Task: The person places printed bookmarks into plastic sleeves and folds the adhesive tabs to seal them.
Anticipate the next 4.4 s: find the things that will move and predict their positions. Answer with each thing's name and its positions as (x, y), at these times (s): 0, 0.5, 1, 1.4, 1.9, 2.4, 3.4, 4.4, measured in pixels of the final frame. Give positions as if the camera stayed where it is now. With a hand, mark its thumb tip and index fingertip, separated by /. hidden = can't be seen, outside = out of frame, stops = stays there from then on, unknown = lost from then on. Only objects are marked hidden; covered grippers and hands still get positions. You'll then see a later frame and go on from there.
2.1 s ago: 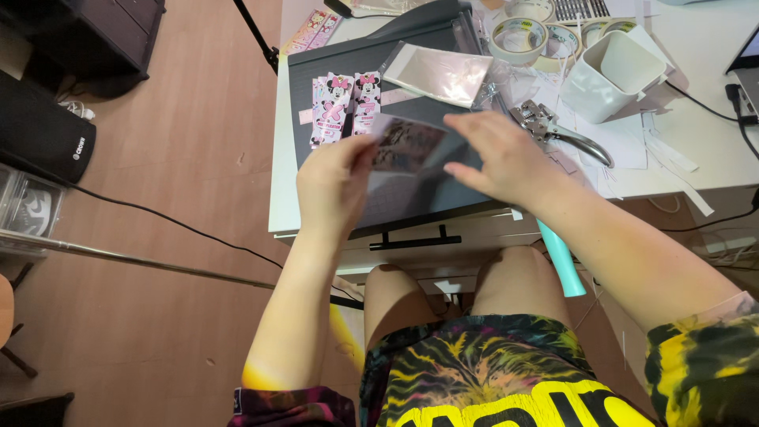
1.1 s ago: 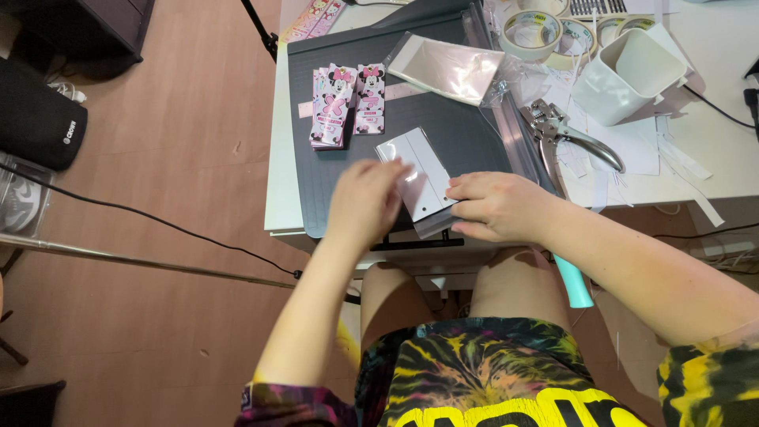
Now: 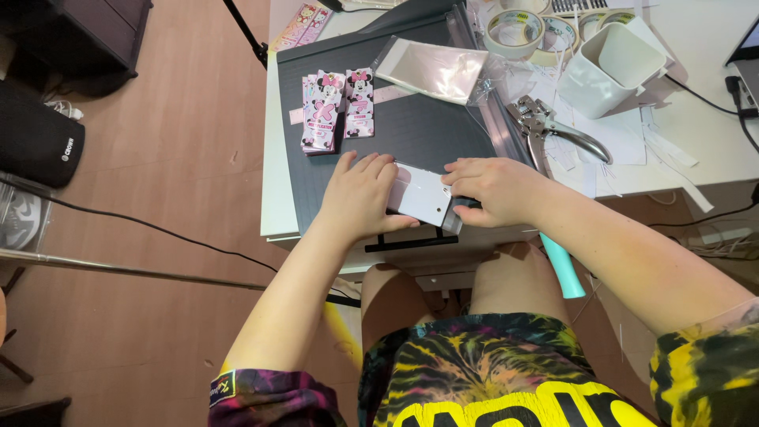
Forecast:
purple Kuromi bookmarks in clear sleeve: (409, 192) (399, 175) stops
left hand: (415, 224)/(393, 173) (435, 210)/(440, 185) (438, 212)/(443, 189) (424, 215)/(430, 184) (431, 209)/(427, 185) (432, 215)/(426, 191) (434, 207)/(424, 195) (438, 210)/(427, 197)
right hand: (453, 210)/(459, 195) (458, 192)/(450, 180) (464, 196)/(465, 188) (449, 210)/(443, 200) (443, 208)/(448, 203) (452, 208)/(456, 204) (437, 209)/(444, 209) (470, 211)/(474, 204)

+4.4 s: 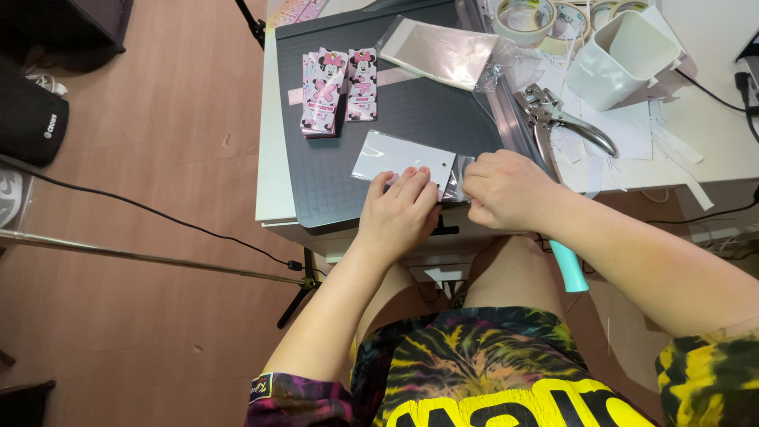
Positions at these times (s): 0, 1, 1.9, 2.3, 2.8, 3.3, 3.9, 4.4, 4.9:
left hand: (442, 201)/(431, 187) (429, 206)/(431, 194) (427, 207)/(423, 208) (434, 208)/(423, 202) (435, 206)/(423, 204) (429, 203)/(418, 204) (427, 202)/(418, 200) (426, 195)/(416, 199) (414, 197)/(419, 185)
right hand: (474, 202)/(478, 196) (548, 146)/(542, 144) (482, 179)/(492, 128) (457, 197)/(446, 181) (456, 196)/(453, 189) (451, 186)/(459, 184) (447, 182)/(458, 181) (445, 182)/(445, 170) (445, 184)/(446, 167)

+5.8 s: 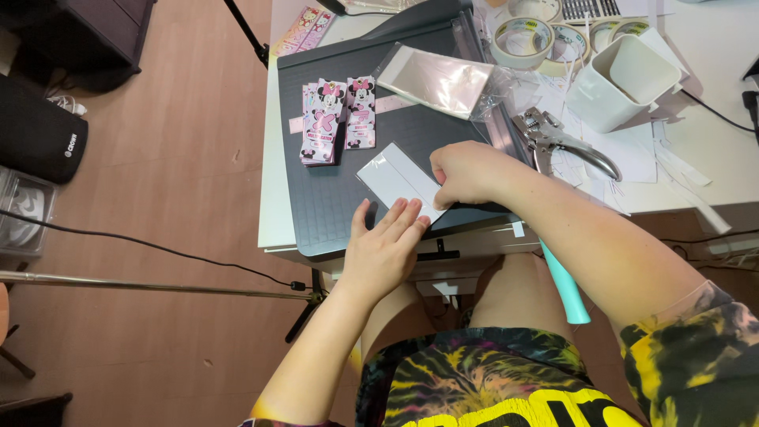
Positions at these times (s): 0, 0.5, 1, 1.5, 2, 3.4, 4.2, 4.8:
purple Kuromi bookmarks in clear sleeve: (402, 186) (401, 184) (400, 187) (399, 187) (406, 207) (425, 217) (414, 212) (395, 161)
left hand: (408, 241)/(425, 219) (408, 239)/(424, 215) (405, 244)/(414, 218) (410, 236)/(428, 206) (412, 241)/(417, 233) (427, 254)/(428, 245) (440, 252)/(436, 256) (411, 202)/(411, 212)
right hand: (441, 209)/(449, 191) (443, 209)/(432, 201) (443, 215)/(443, 195) (444, 216)/(443, 197) (446, 231)/(440, 200) (460, 253)/(463, 260) (461, 247)/(463, 248) (435, 201)/(444, 209)

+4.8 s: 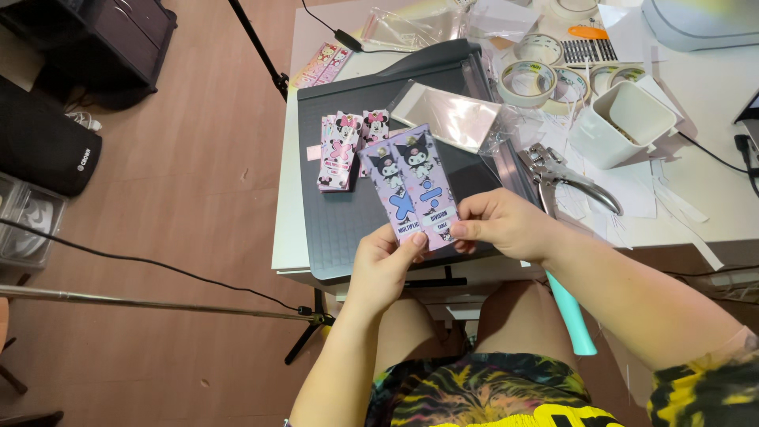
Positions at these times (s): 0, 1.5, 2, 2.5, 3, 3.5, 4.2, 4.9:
purple Kuromi bookmarks in clear sleeve: (412, 191) (415, 204) (405, 198) (431, 175) (431, 179) (436, 177) (444, 155) (440, 159)
pink Hello Kitty bookmarks in clear sleeve: (323, 68) (323, 68) (323, 68) (323, 68) (330, 60) (306, 73) (382, 156) (390, 169)
left hand: (426, 231)/(426, 240) (410, 192)/(408, 189) (404, 189)/(391, 181) (356, 125)/(355, 114) (322, 71)/(313, 74) (297, 95)/(290, 100) (375, 187)/(364, 173) (413, 201)/(388, 175)
right hand: (448, 230)/(456, 237) (447, 225)/(445, 232) (449, 221)/(444, 203) (453, 209)/(452, 200) (450, 212)/(450, 207) (456, 211)/(456, 214) (453, 197)/(457, 192) (454, 198)/(457, 192)

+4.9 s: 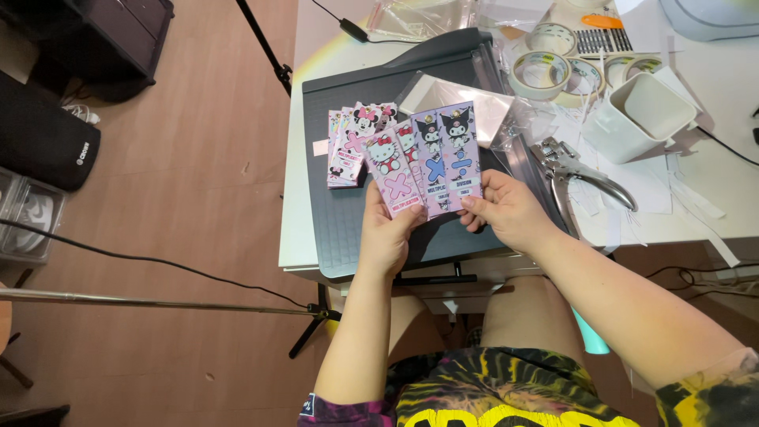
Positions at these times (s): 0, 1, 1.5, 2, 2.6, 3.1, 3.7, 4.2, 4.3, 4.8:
purple Kuromi bookmarks in clear sleeve: (447, 159) (440, 170) (439, 168) (444, 166) (459, 175) (457, 176) (461, 179) (461, 181) (461, 180) (468, 194)
pink Hello Kitty bookmarks in clear sleeve: (396, 170) (391, 172) (387, 172) (392, 172) (387, 167) (409, 185) (411, 185) (416, 182) (414, 180) (418, 230)
left hand: (420, 203)/(394, 175) (422, 203)/(393, 180) (421, 203)/(392, 178) (424, 202)/(401, 182) (419, 195)/(398, 182) (421, 194)/(409, 184) (412, 156)/(380, 137) (419, 146)/(403, 141) (414, 146)/(398, 140) (455, 277)/(447, 256)

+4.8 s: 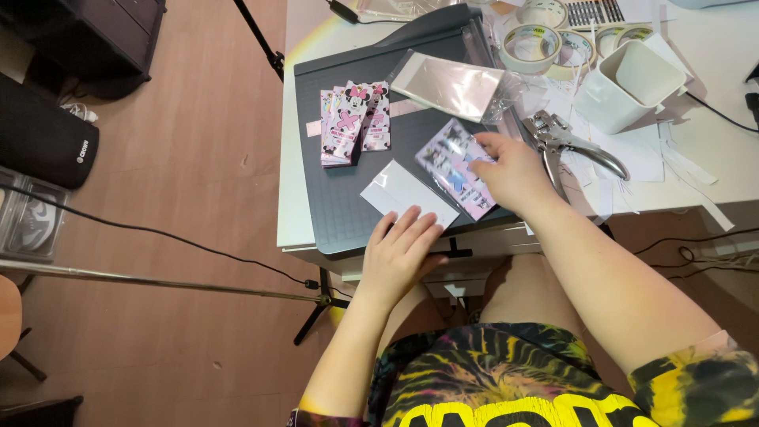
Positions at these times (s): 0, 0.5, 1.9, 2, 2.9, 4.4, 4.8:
pink Hello Kitty bookmarks in clear sleeve: (409, 202) (401, 204) (399, 205) (399, 204) (402, 207) (407, 216) (401, 215)
left hand: (448, 248)/(440, 227) (423, 246)/(413, 211) (408, 247)/(409, 211) (406, 248)/(409, 211) (408, 242)/(409, 210) (378, 217)/(373, 192) (365, 227)/(363, 200)
right hand: (471, 165)/(473, 144) (442, 221)/(436, 203) (426, 221)/(429, 221) (428, 221)/(427, 218) (436, 231)/(438, 225) (447, 238)/(452, 221) (451, 233)/(449, 194)

